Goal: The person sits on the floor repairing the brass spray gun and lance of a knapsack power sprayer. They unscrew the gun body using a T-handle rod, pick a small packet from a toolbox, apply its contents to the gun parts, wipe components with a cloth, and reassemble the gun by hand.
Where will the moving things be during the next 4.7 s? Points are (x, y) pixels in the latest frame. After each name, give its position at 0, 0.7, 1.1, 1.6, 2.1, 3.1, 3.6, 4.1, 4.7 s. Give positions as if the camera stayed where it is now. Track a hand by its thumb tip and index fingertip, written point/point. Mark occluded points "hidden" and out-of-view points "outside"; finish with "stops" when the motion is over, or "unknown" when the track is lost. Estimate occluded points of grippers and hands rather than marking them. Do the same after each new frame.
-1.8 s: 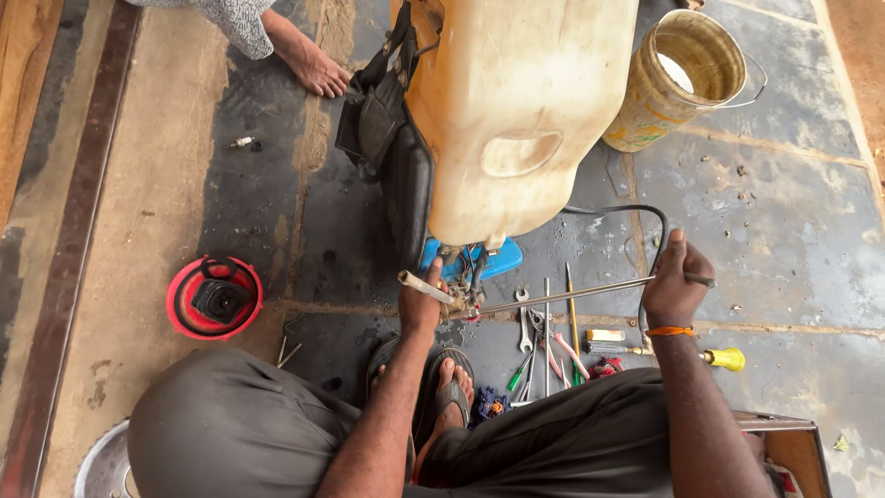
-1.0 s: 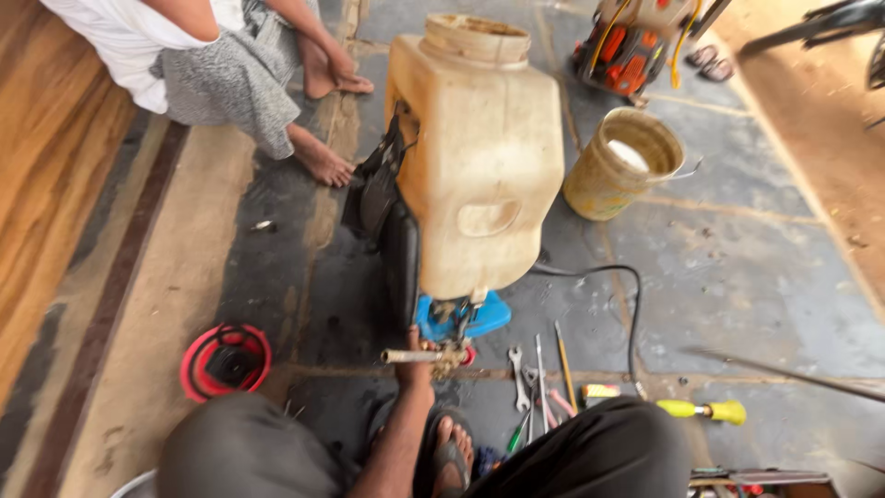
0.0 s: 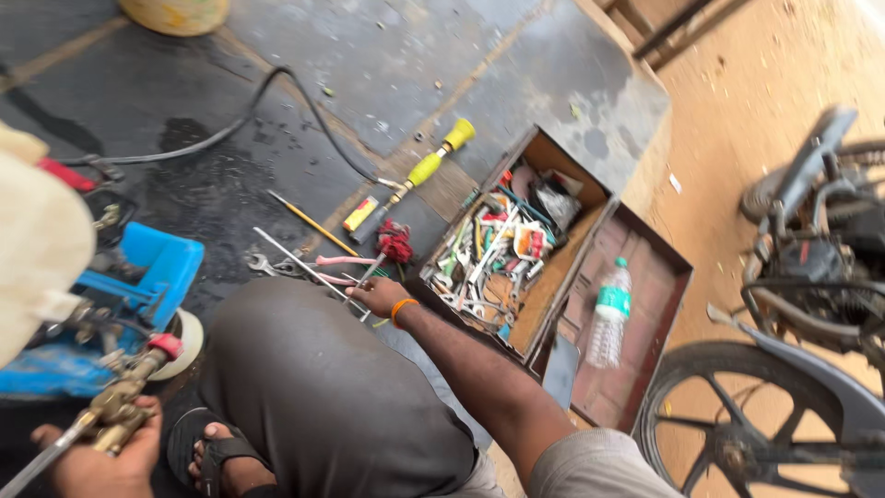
brass valve assembly with metal tube: (113, 405) (84, 421) (63, 435) (67, 446) (77, 444) (123, 394) (100, 414) (79, 429) (68, 431)
steel T-handle socket wrench: (366, 284) (451, 298) stops
red and orange grease pouch: (528, 242) (528, 242) (527, 238) (529, 245) (511, 224) (526, 237) (526, 237) (526, 237) (535, 236)
red and white pouch: (491, 224) (491, 224) (491, 224) (491, 224) (472, 205) (408, 143) (481, 229) stops
left hand: (11, 429)/(88, 372) (8, 405)/(72, 384) outside/(46, 404) outside/(33, 436) outside/(28, 441) (60, 383)/(82, 390) (30, 388)/(56, 393) (6, 405)/(32, 409) (2, 407)/(30, 408)
right hand: (338, 288)/(354, 291) (509, 241)/(528, 239) (520, 231)/(525, 232) (492, 226)/(497, 225) (513, 220)/(522, 226) (423, 143)/(427, 143) (509, 244)/(512, 238) (526, 240)/(521, 241) (539, 226)/(530, 236)

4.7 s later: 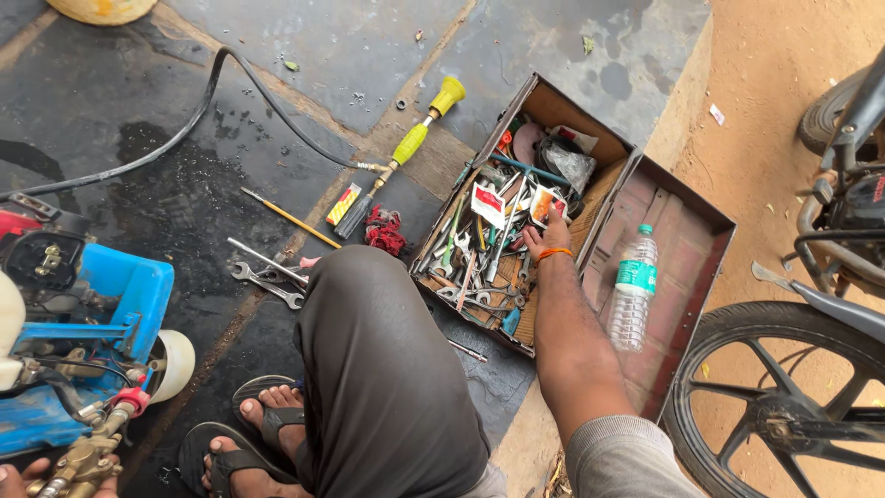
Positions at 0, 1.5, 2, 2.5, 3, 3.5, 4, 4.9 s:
brass valve assembly with metal tube: (83, 463) (129, 416) (131, 418) (153, 395) (166, 395) (157, 411) stops
red and orange grease pouch: (549, 208) (179, 198) outside (14, 406) (19, 401) (7, 409) stops
small pouch screw cap: hidden (258, 102) (28, 331) (71, 305) (47, 304) (54, 308) (59, 313) (46, 304)
left hand: (10, 453)/(44, 446) (65, 408)/(92, 408) (62, 397)/(100, 376) (83, 389)/(115, 377) (88, 388)/(124, 379) (86, 392)/(115, 390) (75, 401)/(100, 393) (85, 391)/(111, 394)
right hand: (554, 193)/(546, 202) (249, 192)/(231, 163) (44, 401)/(46, 386) (90, 373)/(90, 374) (87, 340)/(88, 345) (72, 379)/(65, 362) (64, 365)/(58, 358) (46, 361)/(35, 353)

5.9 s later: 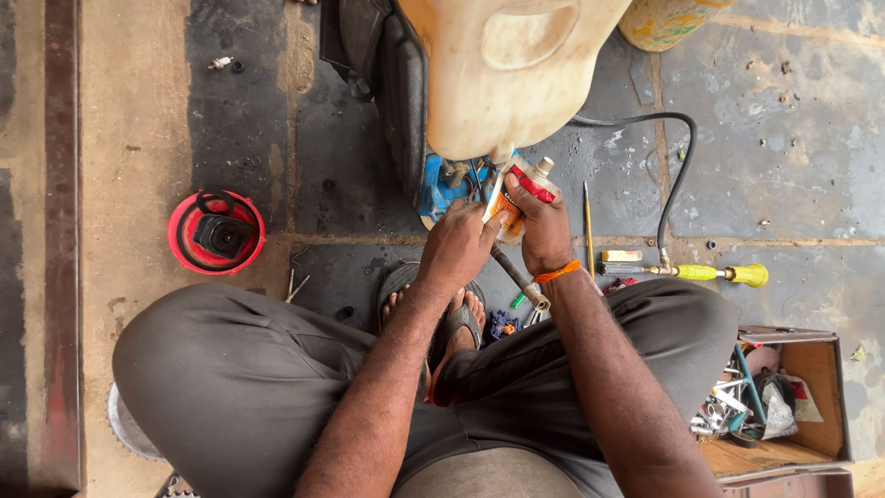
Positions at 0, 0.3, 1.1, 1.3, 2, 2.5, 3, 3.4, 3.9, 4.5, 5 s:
brass valve assembly with metal tube: (506, 264) (482, 247) (485, 245) (483, 243) (485, 247) (493, 260) (469, 261) (476, 266) (481, 268) (484, 267) (481, 261)
red and orange grease pouch: (519, 198) (501, 195) (517, 204) (525, 217) (509, 224) (511, 234) (489, 243) (490, 243) (494, 246) (499, 246) (498, 240)
small pouch screw cap: (545, 165) (536, 163) (540, 184) (537, 192) (500, 191) (506, 204) (513, 217) (518, 228) (509, 234) (523, 232) (544, 235)
left hand: (502, 217)/(486, 219) (486, 205)/(478, 210) (504, 222)/(490, 190) (500, 221)/(487, 180) (497, 219)/(475, 221) (494, 230)/(481, 224) (482, 235)/(478, 221) (480, 237)/(478, 224) (488, 242)/(483, 226) stops
right hand: (512, 177)/(503, 172) (507, 198)/(501, 190) (534, 198)/(537, 187) (536, 216)/(535, 195) (661, 288)/(746, 239) (538, 219)/(559, 197) (499, 221)/(516, 230) (508, 248)/(515, 206) (512, 236)/(526, 229) (516, 237)/(515, 226) (540, 232)/(540, 226)

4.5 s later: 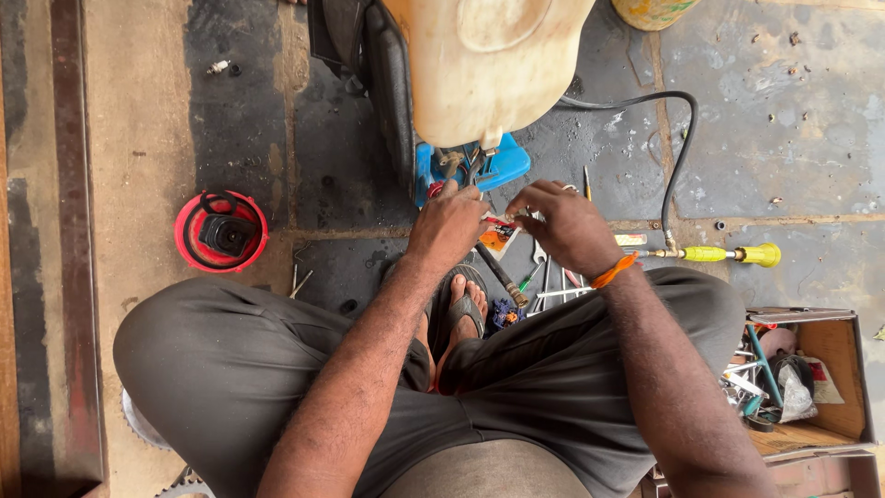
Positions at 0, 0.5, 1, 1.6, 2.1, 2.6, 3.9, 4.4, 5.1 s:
brass valve assembly with metal tube: (485, 255) (481, 248) (474, 247) (472, 239) (479, 229) (476, 227) (474, 236) stops
red and orange grease pouch: (498, 232) (498, 227) (496, 225) (494, 217) stops
small pouch screw cap: (517, 214) (545, 220) hidden hidden (502, 268) hidden hidden hidden hidden
left hand: (489, 228)/(486, 212) (489, 224)/(481, 210) (483, 221)/(474, 208) (469, 212)/(462, 201) (484, 203)/(473, 195) (480, 201)/(470, 193) (485, 208)/(475, 195) (485, 205)/(474, 192) (489, 201)/(486, 182)
right hand: (514, 222)/(513, 210) (542, 218)/(543, 212) (507, 263)/(507, 246) (516, 232)/(526, 234) (538, 340)/(544, 334) (536, 214)/(533, 197) (493, 211)/(494, 199) (494, 209)/(495, 198) (497, 205)/(499, 188)

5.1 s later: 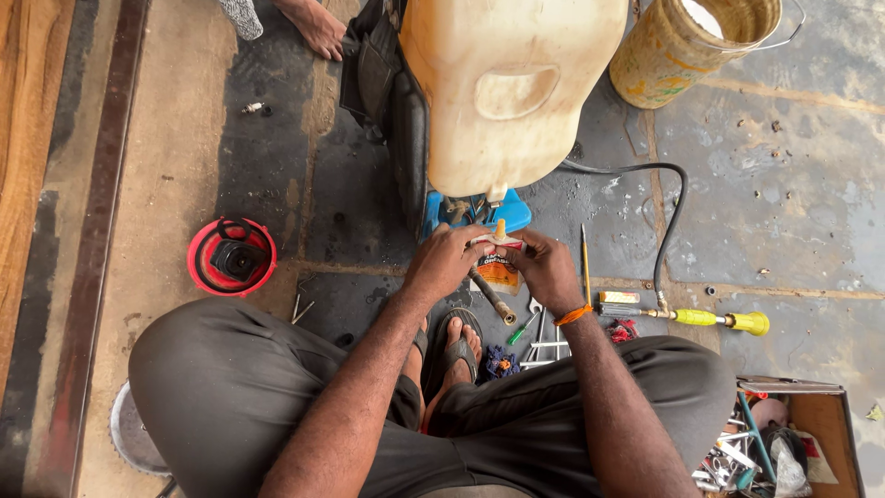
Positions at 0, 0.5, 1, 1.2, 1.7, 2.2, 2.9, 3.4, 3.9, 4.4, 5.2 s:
brass valve assembly with metal tube: (478, 279) (481, 285) (484, 288) (487, 285) (490, 292) (490, 291) (486, 293) (488, 294) (490, 292) (490, 291) (474, 262)
red and orange grease pouch: (498, 259) (496, 266) (499, 265) (502, 263) (506, 264) (504, 264) (502, 266) (500, 268) (501, 263) (502, 261) (548, 327)
left hand: (492, 249)/(490, 231) (489, 249)/(483, 236) (487, 250)/(480, 240) (489, 249)/(480, 240) (495, 250)/(488, 247) (494, 252)/(489, 243) (492, 253)/(487, 245) (493, 256)/(487, 245) (494, 255)/(488, 243) (489, 250)/(483, 246) (483, 228)/(474, 225)
right hand: (499, 253)/(502, 238) (494, 256)/(499, 241) (496, 256)/(494, 247) (500, 254)/(495, 247) (510, 251)/(501, 243) (519, 241)/(504, 243) (517, 250)/(515, 227) (504, 255)/(500, 223) (506, 251)/(506, 230) (505, 256)/(534, 214) (552, 313)/(564, 284)

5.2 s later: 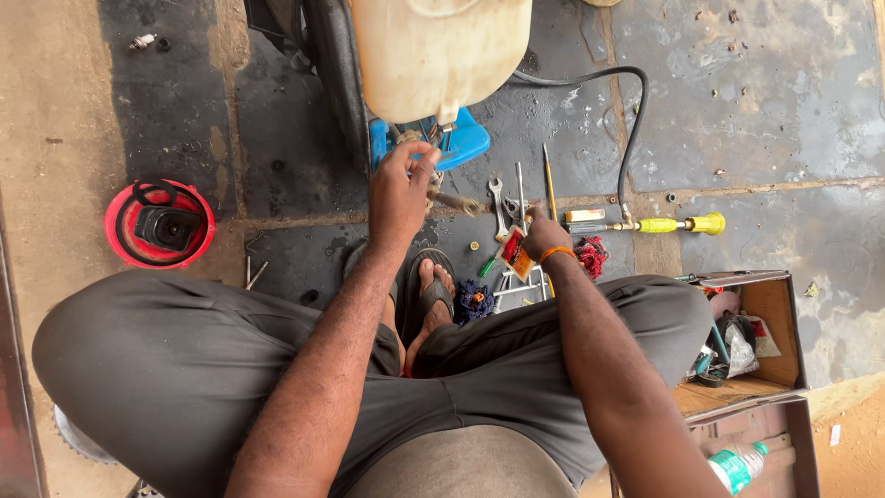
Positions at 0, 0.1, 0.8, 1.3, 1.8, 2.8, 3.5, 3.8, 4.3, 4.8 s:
brass valve assembly with metal tube: (431, 192) (433, 189) (430, 188) (461, 194) (469, 186) (460, 182) (450, 191) (459, 189) (463, 183) (467, 185)
left hand: (436, 152)/(427, 150) (426, 149)/(422, 152) (368, 167)/(399, 155) (447, 168)/(451, 158) (474, 199)/(467, 152) (463, 200)/(438, 139) (418, 160)/(436, 174) (445, 157)/(461, 171) (476, 189)/(483, 189) (475, 209)/(475, 196)
right hand: (519, 237)/(530, 206) (523, 236)/(541, 203) (441, 210)/(482, 176) (473, 205)/(501, 172) (497, 208)/(548, 156) (470, 222)/(469, 153) (459, 220)/(461, 155) (460, 217)/(462, 160) (473, 218)/(475, 149) (482, 215)/(488, 150)

